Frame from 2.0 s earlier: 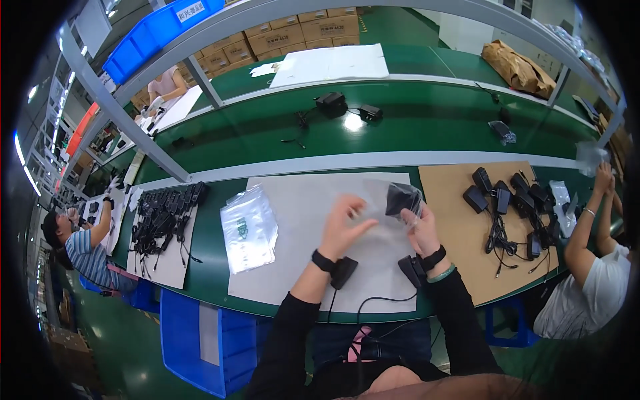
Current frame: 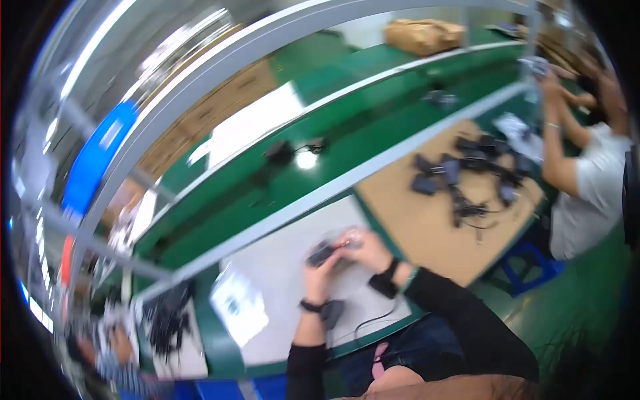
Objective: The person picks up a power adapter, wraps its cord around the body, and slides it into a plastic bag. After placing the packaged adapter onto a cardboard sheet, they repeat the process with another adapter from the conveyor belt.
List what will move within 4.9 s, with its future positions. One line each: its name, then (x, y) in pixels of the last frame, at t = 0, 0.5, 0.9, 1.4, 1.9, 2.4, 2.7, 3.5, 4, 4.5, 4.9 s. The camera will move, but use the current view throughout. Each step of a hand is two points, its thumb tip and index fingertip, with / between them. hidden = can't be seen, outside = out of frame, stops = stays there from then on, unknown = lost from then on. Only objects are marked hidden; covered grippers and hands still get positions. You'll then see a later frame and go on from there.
black power adapter in clear bag: (324, 252) (279, 263) (274, 262) (300, 264) (301, 261) (315, 161) (358, 140) (385, 132) stops
black power adapter with cord: (280, 153) (280, 153) (280, 153) (280, 153) (280, 153) (280, 153) (280, 153) (296, 129) (308, 151) (357, 199) (341, 232)
black power adapter with cord: hidden hidden hidden hidden hidden hidden hidden hidden (365, 212) (312, 198) (312, 198)
left hand: (337, 256)/(331, 246) (324, 251)/(310, 244) (317, 253)/(305, 245) (316, 267)/(305, 249) (331, 259)/(321, 242) (295, 250)/(298, 243) (308, 257)/(313, 256) (312, 255)/(316, 254) (314, 237)/(298, 223) (316, 234)/(326, 230) (325, 238)/(328, 229)
right hand: (339, 251)/(337, 245) (342, 253)/(336, 248) (351, 236)/(350, 231) (344, 242)/(346, 239) (333, 270)/(329, 251) (340, 173)/(347, 156) (370, 143)/(378, 128) (303, 137)/(293, 123) (314, 163)/(309, 137) (374, 182)/(359, 177) (345, 230)/(342, 217)

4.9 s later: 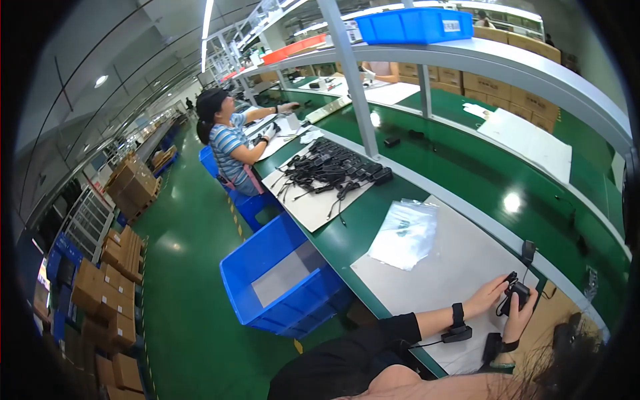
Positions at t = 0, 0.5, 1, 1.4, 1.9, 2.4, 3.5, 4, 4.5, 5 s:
black power adapter with cord: (518, 294) (513, 301) (510, 299) (514, 294) (503, 297) (526, 296) (505, 284) (500, 290) (497, 294) (503, 293)
left hand: (507, 283)/(512, 280) (499, 282)/(506, 284) (499, 295)/(506, 284) (503, 290)/(510, 275) (497, 295)/(500, 289) (500, 297)/(509, 290) (502, 302)/(499, 299) (505, 288)/(511, 274) (498, 295)/(505, 283) (389, 243)/(396, 232)
right hand: (517, 295)/(525, 286) (515, 297)/(526, 292) (511, 297)/(524, 293) (516, 293)/(525, 286) (490, 305)/(514, 286) (533, 295)/(530, 284) (508, 294)/(521, 280) (498, 297)/(510, 281) (492, 300)/(493, 295) (504, 295)/(501, 290)

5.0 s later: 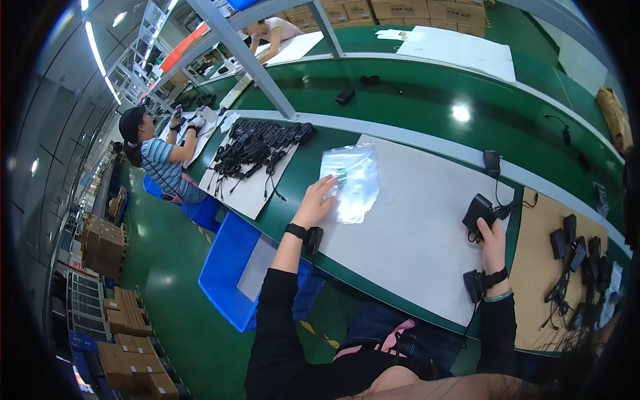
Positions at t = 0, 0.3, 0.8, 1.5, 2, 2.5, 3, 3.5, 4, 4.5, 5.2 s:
black power adapter with cord: (479, 215) (479, 215) (478, 216) (476, 217) (475, 230) (477, 227) (472, 228) (466, 227) (465, 230) (463, 233) (477, 214)
clear plastic bag: (350, 182) (350, 182) (349, 182) (340, 169) (446, 193) (484, 200) (483, 204) (481, 218) (475, 219) (469, 222) (478, 196)
left hand: (336, 200)/(339, 186) (338, 206)/(341, 187) (337, 206)/(340, 187) (316, 169)/(324, 166) (429, 180)/(430, 188) (453, 208)/(459, 210) (452, 208)/(453, 208) (449, 208)/(451, 206) (450, 212)/(450, 210) (457, 220)/(459, 219) (459, 235)/(467, 228)

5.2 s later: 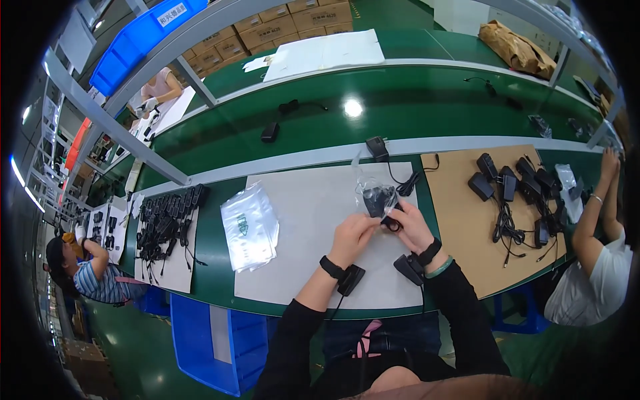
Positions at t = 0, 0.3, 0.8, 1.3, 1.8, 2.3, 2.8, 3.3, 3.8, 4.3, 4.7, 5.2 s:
black power adapter with cord: (379, 203) (378, 205) (374, 203) (374, 222) (374, 207) (383, 200) (386, 199) (379, 209) (370, 210) (363, 205) (350, 203) (364, 209)
clear plastic bag: (373, 187) (362, 190) (363, 192) (354, 209) (370, 188) (381, 202) (386, 199) (381, 212) (376, 211) (375, 205) (368, 201) (364, 209)
left hand: (372, 229)/(376, 220) (380, 230)/(382, 224) (384, 236)/(384, 227) (375, 220)/(374, 210) (367, 215)/(362, 195) (374, 214)/(366, 195) (379, 225)/(374, 209) (364, 221)/(361, 192) (378, 224)/(376, 205) (377, 214)/(376, 201) (364, 207)/(358, 192) (374, 217)/(366, 197)
right hand: (387, 207)/(380, 204) (382, 215)/(379, 209) (382, 213)/(380, 202) (373, 229)/(367, 208) (380, 212)/(375, 205) (383, 210)/(384, 203) (387, 210)/(387, 203) (379, 220)/(381, 207) (381, 224)/(381, 204) (387, 214)/(387, 201) (401, 208)/(397, 202) (383, 220)/(385, 199)

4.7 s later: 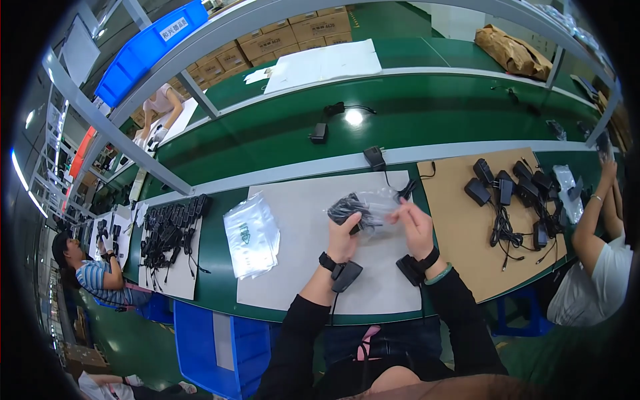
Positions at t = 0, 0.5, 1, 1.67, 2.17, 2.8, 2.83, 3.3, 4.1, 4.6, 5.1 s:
black power adapter with cord: (347, 212) (362, 217) (392, 164) (466, 128) stops
clear plastic bag: (364, 210) (362, 217) (392, 164) (466, 128) stops
black power adapter with cord: (319, 133) (319, 133) (319, 133) (344, 128) (367, 80) (425, 200) (417, 204) (399, 213) (376, 217) (381, 220) (369, 233)
left hand: (361, 216)/(355, 202) (371, 226)/(363, 207) (342, 204)/(343, 193) (355, 207)/(362, 207) (344, 206)/(351, 205) (368, 215)/(381, 200) (368, 214)/(380, 200) (372, 215)/(382, 205) (361, 211)/(371, 194) (360, 205)/(376, 193) (364, 215)/(381, 215)
right hand: (396, 216)/(393, 211) (379, 228)/(380, 208) (390, 183)/(397, 166) (370, 118)/(358, 110) (368, 83)/(362, 79) (430, 197)/(421, 184) (424, 202)/(417, 189) (397, 216)/(402, 198) (378, 221)/(386, 201) (378, 228)/(378, 207) (364, 250)/(364, 233)

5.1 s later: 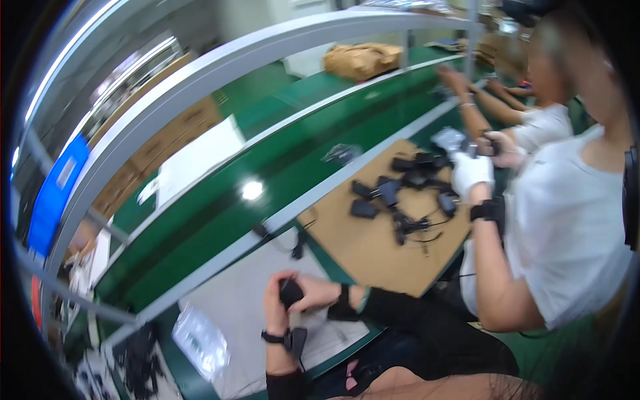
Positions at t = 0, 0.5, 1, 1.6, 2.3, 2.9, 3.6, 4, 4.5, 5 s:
black power adapter with cord: (290, 292) (304, 283) (310, 276) (312, 279) (322, 244) (301, 263) (309, 285) (314, 277) (317, 277) (315, 284)
clear plastic bag: hidden hidden hidden hidden hidden (199, 332) (199, 332) (199, 332) (206, 331) (265, 308)
left hand: (277, 280)/(293, 272) (292, 284)/(299, 266) (297, 281)/(307, 271) (305, 274)/(308, 264) (313, 278)/(314, 271) (307, 281)/(304, 282) (298, 278)/(298, 267) (241, 332)/(225, 312) (208, 348)/(202, 337) (265, 289)/(250, 278)
right hand: (295, 307)/(290, 293) (305, 297)/(292, 281) (314, 288)/(297, 269) (319, 272)/(303, 257) (330, 247)/(318, 230) (307, 272)/(303, 252) (309, 292)/(300, 282) (314, 286)/(306, 276) (320, 283)/(312, 273) (317, 288)/(299, 268)

